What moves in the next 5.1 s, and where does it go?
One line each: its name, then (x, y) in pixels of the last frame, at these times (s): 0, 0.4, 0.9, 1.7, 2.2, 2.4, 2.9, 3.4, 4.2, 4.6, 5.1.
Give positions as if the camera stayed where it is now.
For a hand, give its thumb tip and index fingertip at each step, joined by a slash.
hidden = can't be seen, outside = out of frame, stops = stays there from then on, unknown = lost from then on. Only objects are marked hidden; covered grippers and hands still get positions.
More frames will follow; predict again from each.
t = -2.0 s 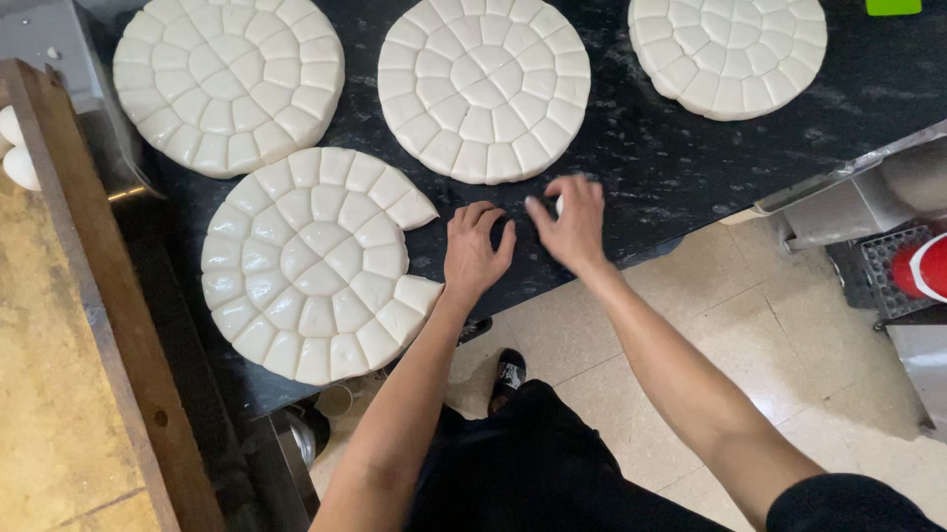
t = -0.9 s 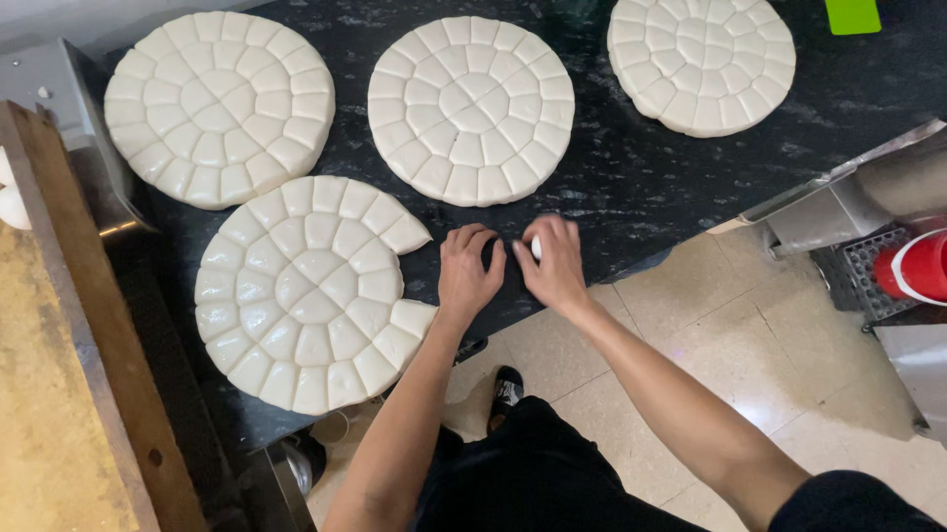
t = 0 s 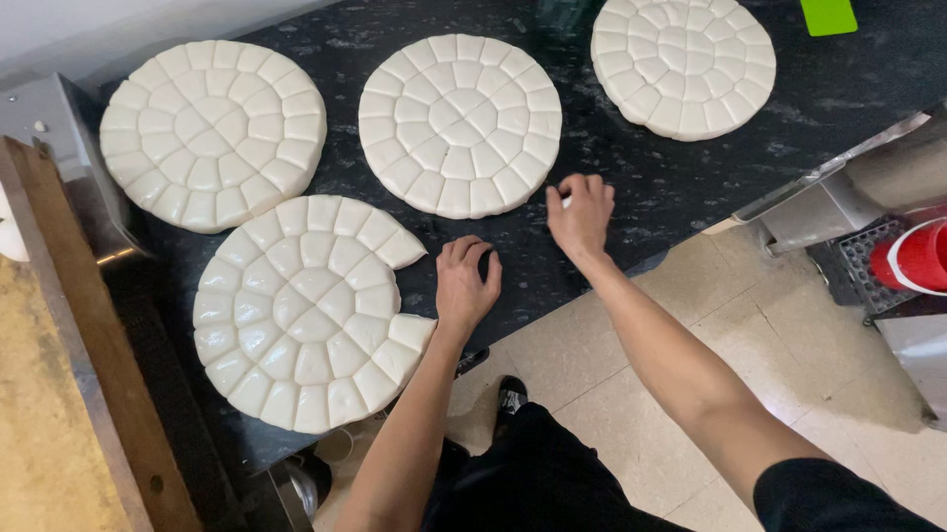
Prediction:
white dough piece: (573, 201) (584, 242) (576, 249) (529, 271) (531, 279) (565, 229) (563, 211) (498, 249) (5, 280) stops
left hand: (494, 256)/(489, 247) (492, 255)/(489, 245) (492, 257)/(488, 248) (486, 259)/(484, 247) (485, 259)/(483, 248) (486, 259)/(484, 250) (484, 261)/(480, 245) (247, 252)/(228, 225) outside (53, 304)/(36, 293) (329, 273)/(329, 258)
right hand: (548, 196)/(559, 195) (559, 238)/(575, 232) (552, 251)/(564, 242) (506, 277)/(517, 267) (510, 280)/(518, 269) (535, 222)/(549, 219) (543, 204)/(554, 201) (481, 272)/(486, 230) outside (247, 229)/(252, 217) (371, 344)/(391, 323)

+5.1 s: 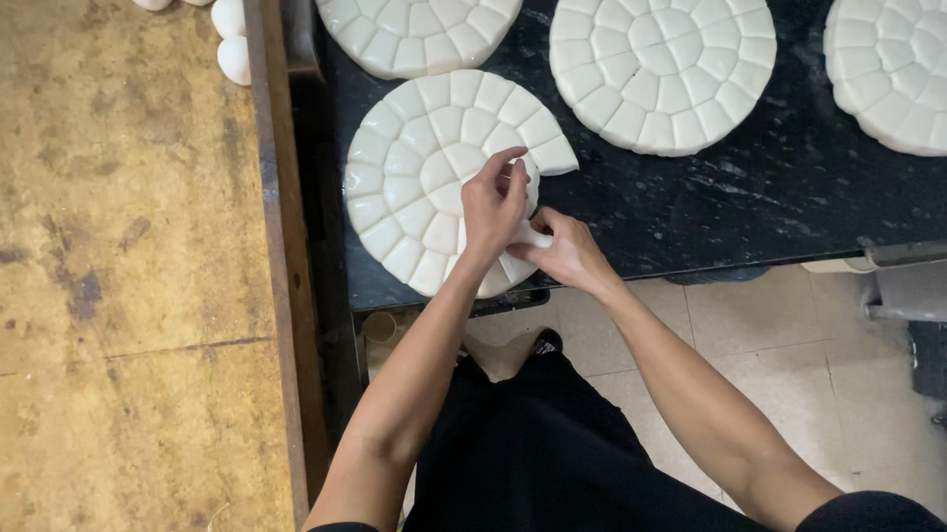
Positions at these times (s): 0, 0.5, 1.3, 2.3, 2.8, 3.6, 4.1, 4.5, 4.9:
white dough piece: (533, 236) (679, 228) (655, 214) (659, 206) (657, 207) (681, 238) (675, 237) (649, 257) (637, 236)
left hand: (521, 163)/(523, 149) (607, 193)/(606, 180) (636, 192)/(628, 186) (630, 190)/(626, 185) (628, 191)/(624, 186) (626, 194)/(625, 188) (623, 192)/(622, 187) stops
right hand: (515, 250)/(535, 238) (678, 219)/(684, 208) (639, 204)/(655, 200) (641, 199)/(658, 194) (639, 196)/(655, 190) (662, 229)/(679, 225) (653, 232)/(670, 226) (633, 251)/(647, 239) (617, 237)/(628, 231)

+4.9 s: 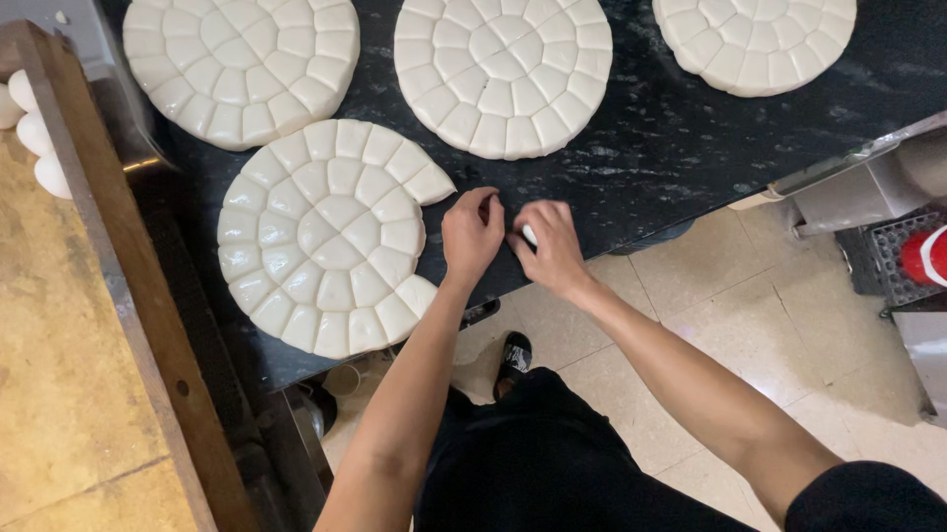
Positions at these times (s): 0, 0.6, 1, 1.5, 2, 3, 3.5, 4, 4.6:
white dough piece: (534, 233) (569, 228) (566, 219) (166, 242) (8, 246) (63, 221) stops
white dough piece: (431, 183) (431, 183) (431, 183) (431, 183) (431, 183) (453, 192) (605, 180) (599, 215) (610, 170)
left hand: (496, 196)/(495, 189) (496, 201)/(493, 190) (458, 195)/(460, 184) outside/(8, 264) (3, 288)/outside (407, 208)/(409, 193) (502, 208)/(496, 195) (509, 205)/(500, 195) (510, 206)/(503, 197)
right hand: (515, 240)/(523, 231) (549, 226)/(560, 217) (550, 237)/(564, 197) (209, 256)/(172, 206) (52, 245)/outside (437, 200)/(455, 188) (581, 174)/(595, 170) (573, 210)/(588, 203) (586, 159)/(600, 156)

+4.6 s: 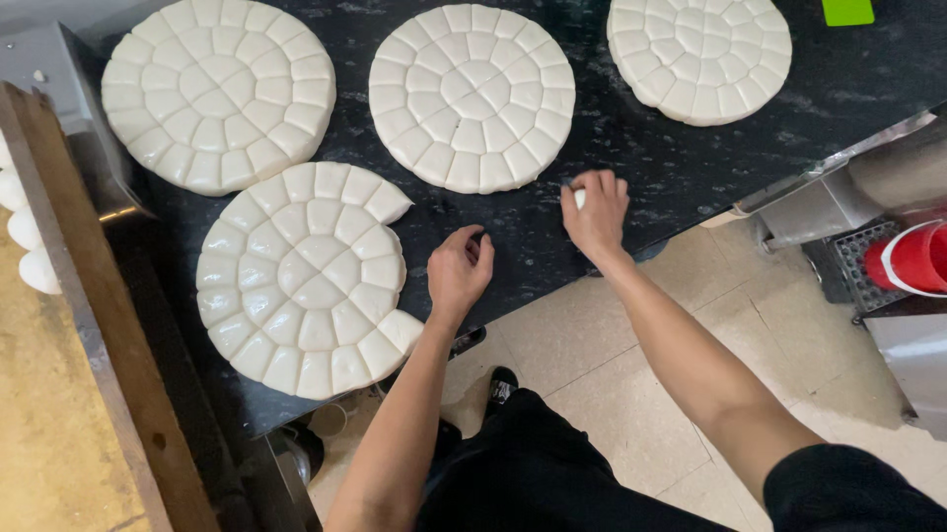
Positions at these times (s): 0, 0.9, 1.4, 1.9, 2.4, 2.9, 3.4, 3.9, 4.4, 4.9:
white dough piece: (583, 198) (538, 277) (533, 273) (536, 273) (539, 269) (540, 266) (553, 259) (574, 245) (573, 216) (117, 286)
left hand: (487, 238)/(481, 229) (483, 233)/(478, 224) (481, 232)/(478, 224) (480, 236)/(479, 228) (482, 236)/(479, 227) (481, 236)/(479, 228) (481, 241)/(478, 228) (478, 238)/(472, 231) (417, 243)/(405, 229) outside/(9, 330)
right hand: (559, 189)/(572, 185) (519, 275)/(528, 264) (518, 273)/(524, 261) (520, 273)/(527, 261) (518, 268)/(528, 257) (521, 264)/(530, 255) (531, 262)/(541, 250) (553, 247)/(564, 236) (565, 234)/(575, 196) (145, 308)/(102, 266)

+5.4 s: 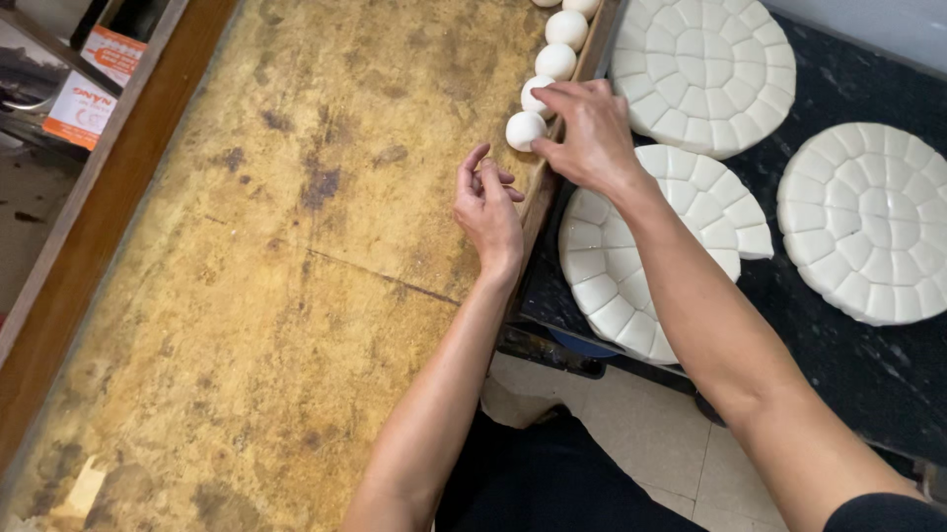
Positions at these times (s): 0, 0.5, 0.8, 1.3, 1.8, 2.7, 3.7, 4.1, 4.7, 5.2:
white dough piece: (687, 351) (687, 351) (690, 335) (851, 387) (823, 398) (788, 383) (784, 377) (800, 347) (837, 375) (644, 218)
left hand: (487, 161)/(487, 145) (697, 244)/(703, 232) (730, 272)/(733, 263) (789, 328)/(783, 317) (789, 332)/(782, 321) (788, 322)/(780, 313) (787, 326)/(780, 316) (795, 329)/(785, 314) (797, 315)/(785, 301) (498, 159)/(520, 147)
right hand: (534, 141)/(536, 96) (700, 309)/(705, 309) (663, 342)/(685, 333) (835, 375)/(839, 368) (801, 385)/(821, 381) (770, 373)/(785, 368) (769, 370)/(785, 365) (780, 335)/(803, 337) (816, 378)/(859, 360) (642, 250)/(656, 200)

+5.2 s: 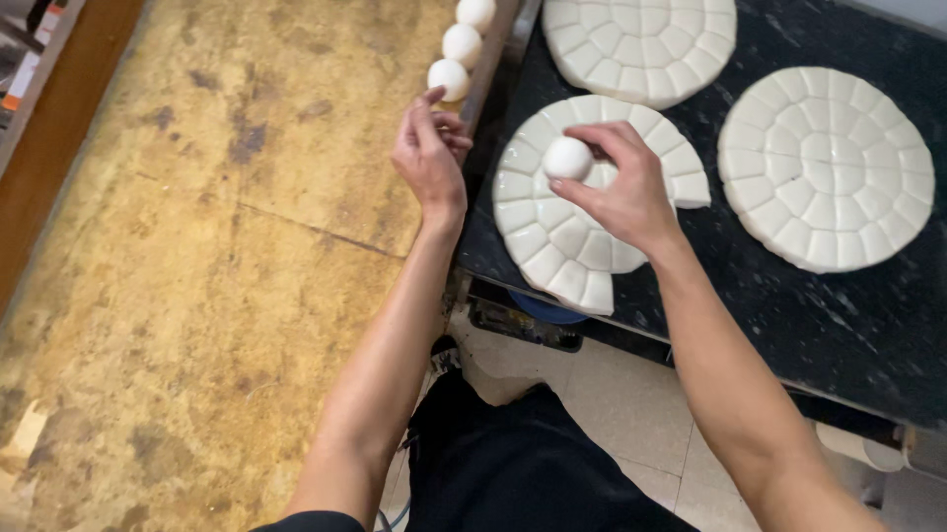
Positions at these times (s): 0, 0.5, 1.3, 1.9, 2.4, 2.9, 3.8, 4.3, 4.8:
white dough piece: (567, 160) (432, 110) stops
white dough piece: (640, 230) (640, 230) (640, 230) (728, 284) (758, 297) (764, 291) (785, 305) stops
left hand: (417, 99)/(443, 89) (388, 115)/(406, 110) (614, 197)/(615, 189) (644, 231)/(638, 224) (710, 273)/(716, 265) (715, 277)/(716, 268) stops
right hand: (560, 189)/(572, 138) (425, 115)/(415, 48) (632, 227)/(627, 236) (725, 285)/(762, 272) (743, 276)/(755, 283) (743, 264)/(757, 273) (772, 280)/(787, 288) stops

